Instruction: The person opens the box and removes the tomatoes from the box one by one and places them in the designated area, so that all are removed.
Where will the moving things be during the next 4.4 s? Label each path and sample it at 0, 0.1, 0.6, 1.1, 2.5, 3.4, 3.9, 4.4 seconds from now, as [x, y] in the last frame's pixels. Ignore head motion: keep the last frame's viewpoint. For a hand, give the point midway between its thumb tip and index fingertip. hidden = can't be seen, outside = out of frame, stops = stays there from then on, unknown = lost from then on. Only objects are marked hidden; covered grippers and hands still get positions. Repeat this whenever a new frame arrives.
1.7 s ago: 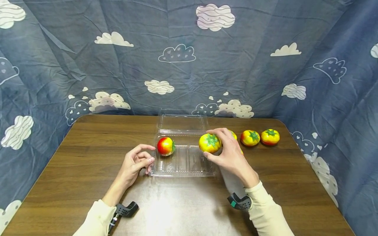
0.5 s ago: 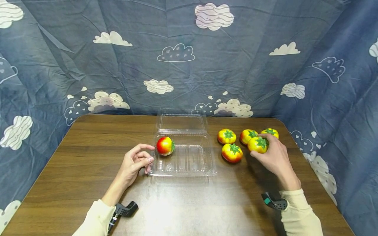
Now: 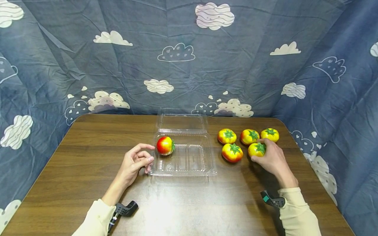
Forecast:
right hand: [259, 148] [259, 149] [258, 148] [261, 141] [231, 131] [192, 127] [182, 131] [175, 141]

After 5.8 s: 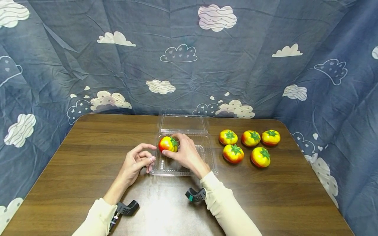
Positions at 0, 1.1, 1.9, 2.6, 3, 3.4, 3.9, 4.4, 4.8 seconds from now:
yellow-red tomato: [169, 146] [172, 143] [186, 134] [215, 130] [240, 131] [263, 135] [283, 138] [290, 146] [285, 152]
right hand: [173, 144] [175, 143] [188, 134] [218, 128] [243, 128] [265, 132] [286, 134] [293, 142] [289, 150]

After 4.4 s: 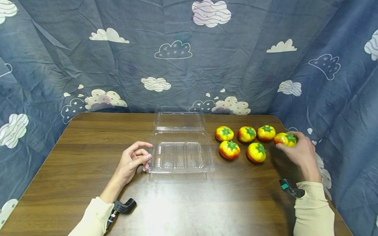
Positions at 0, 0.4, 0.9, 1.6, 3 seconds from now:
yellow-red tomato: [285, 141] [280, 147] [280, 149] stops
right hand: [288, 138] [284, 145] [284, 146] [286, 134] [246, 129]

